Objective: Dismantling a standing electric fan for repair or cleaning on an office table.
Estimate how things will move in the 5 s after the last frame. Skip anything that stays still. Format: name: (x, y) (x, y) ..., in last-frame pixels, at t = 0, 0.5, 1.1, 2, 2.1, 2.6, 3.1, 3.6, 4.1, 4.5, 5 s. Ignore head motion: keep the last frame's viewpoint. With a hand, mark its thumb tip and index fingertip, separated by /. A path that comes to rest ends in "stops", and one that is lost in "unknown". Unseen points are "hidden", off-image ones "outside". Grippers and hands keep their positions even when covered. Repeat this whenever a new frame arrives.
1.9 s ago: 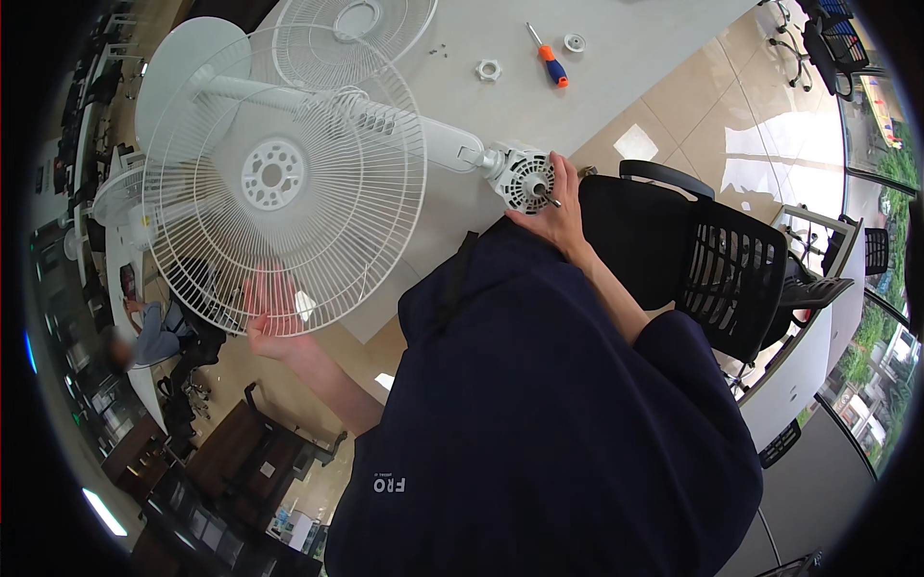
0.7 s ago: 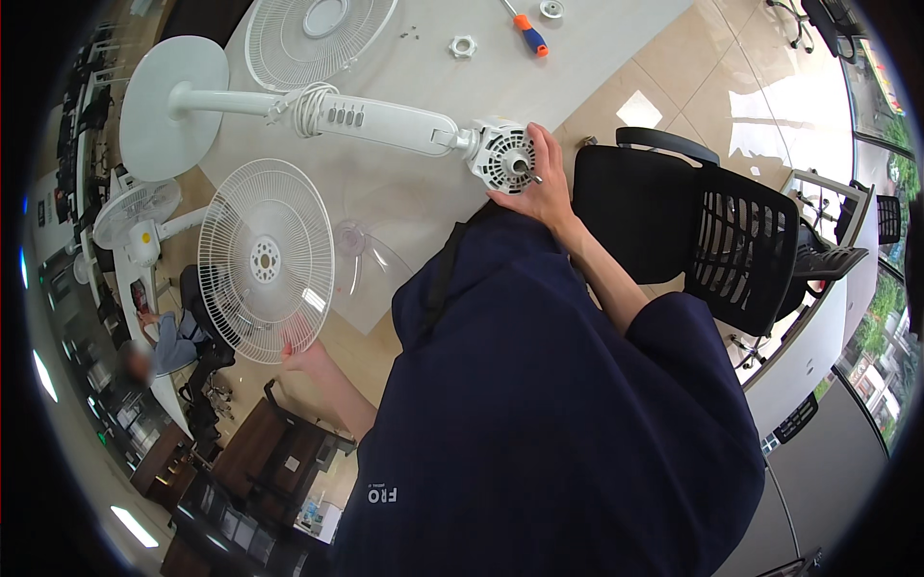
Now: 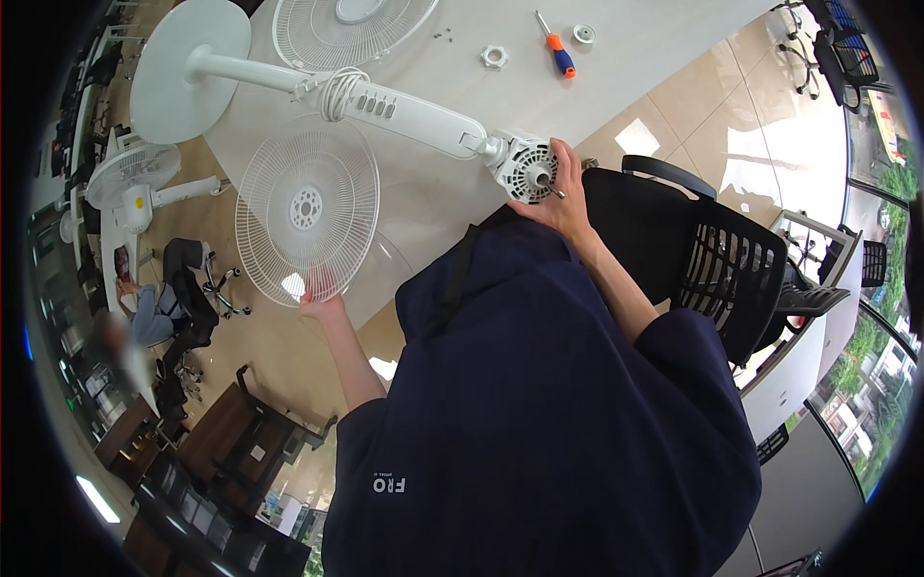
white wire rear fan grille with perforated hub: (306, 209) (320, 189) (320, 178) stops
left hand: (305, 291)/(307, 270) (319, 268)/(321, 249) (328, 260)/(326, 246) (338, 240)/(334, 237) (406, 207)/(398, 193) (506, 170)/(484, 134) (508, 173)/(486, 141) (507, 174)/(485, 144) (504, 175)/(485, 146) (509, 183)/(486, 141) (519, 178)/(508, 139)
right hand: (517, 200)/(556, 143) (519, 201)/(557, 142) (512, 201)/(557, 142) (514, 201)/(558, 145) (513, 200)/(557, 143) (512, 204)/(556, 146) (514, 208)/(557, 148) (550, 191)/(541, 159) (545, 190)/(543, 156) (548, 185)/(554, 159) (555, 176)/(555, 162)

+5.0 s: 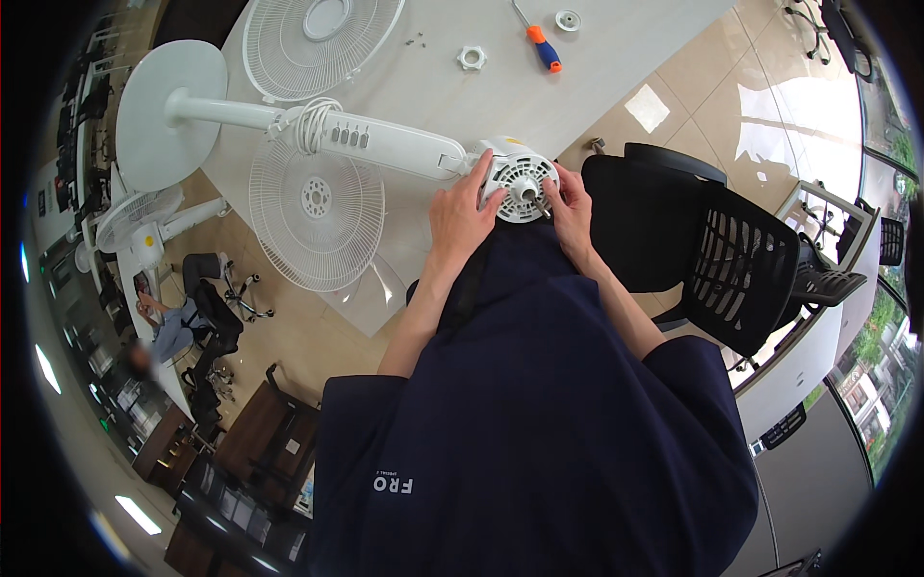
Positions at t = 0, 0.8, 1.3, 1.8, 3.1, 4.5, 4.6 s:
right hand: (546, 181)/(546, 164) (547, 173)/(547, 156) (521, 219)/(539, 148) (528, 212)/(537, 144) (552, 141)/(533, 132) (561, 161)/(554, 160) (563, 170)/(556, 168)

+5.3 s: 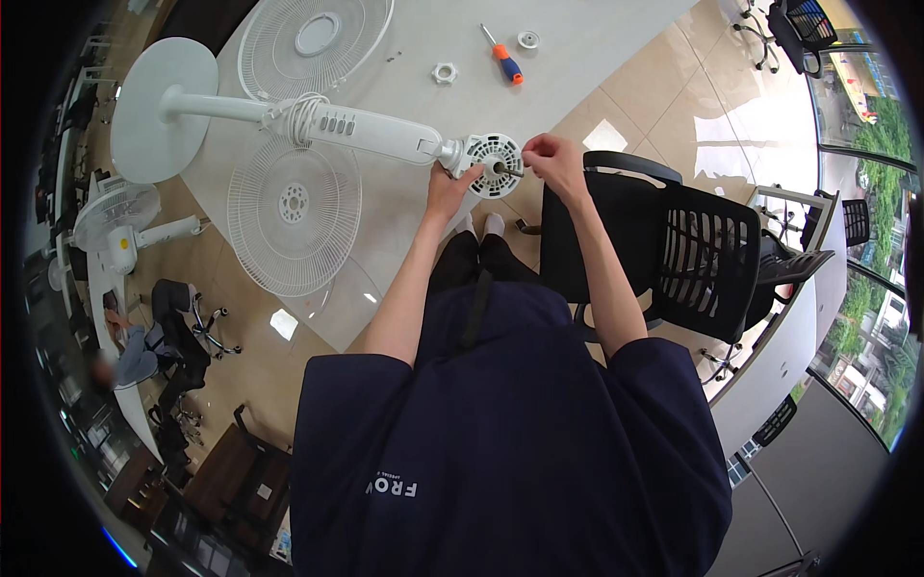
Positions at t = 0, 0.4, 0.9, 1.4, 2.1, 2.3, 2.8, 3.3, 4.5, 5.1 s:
left hand: (481, 166)/(473, 148) (476, 173)/(463, 155) (471, 185)/(457, 164) (467, 204)/(427, 153) (471, 200)/(468, 137) (471, 199)/(469, 136) (476, 194)/(496, 140) (478, 193)/(496, 140) (464, 196)/(478, 142) (490, 208)/(514, 145)
right hand: (527, 153)/(527, 153) (529, 146)/(524, 146) (523, 165)/(518, 163) (530, 159)/(527, 158) (534, 163)/(530, 162) (539, 162)/(536, 160) (534, 158)/(529, 156) (532, 161)/(527, 159) (538, 156)/(533, 153) (544, 164)/(540, 161)

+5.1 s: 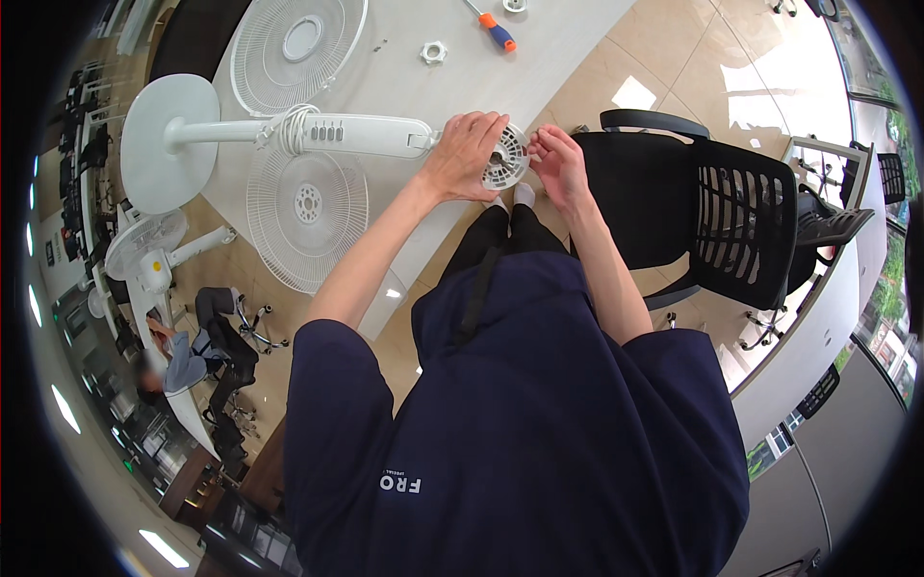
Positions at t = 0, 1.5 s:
left hand: (495, 186)/(507, 119) (459, 176)/(470, 124)
right hand: (545, 134)/(540, 131) (530, 147)/(527, 142)

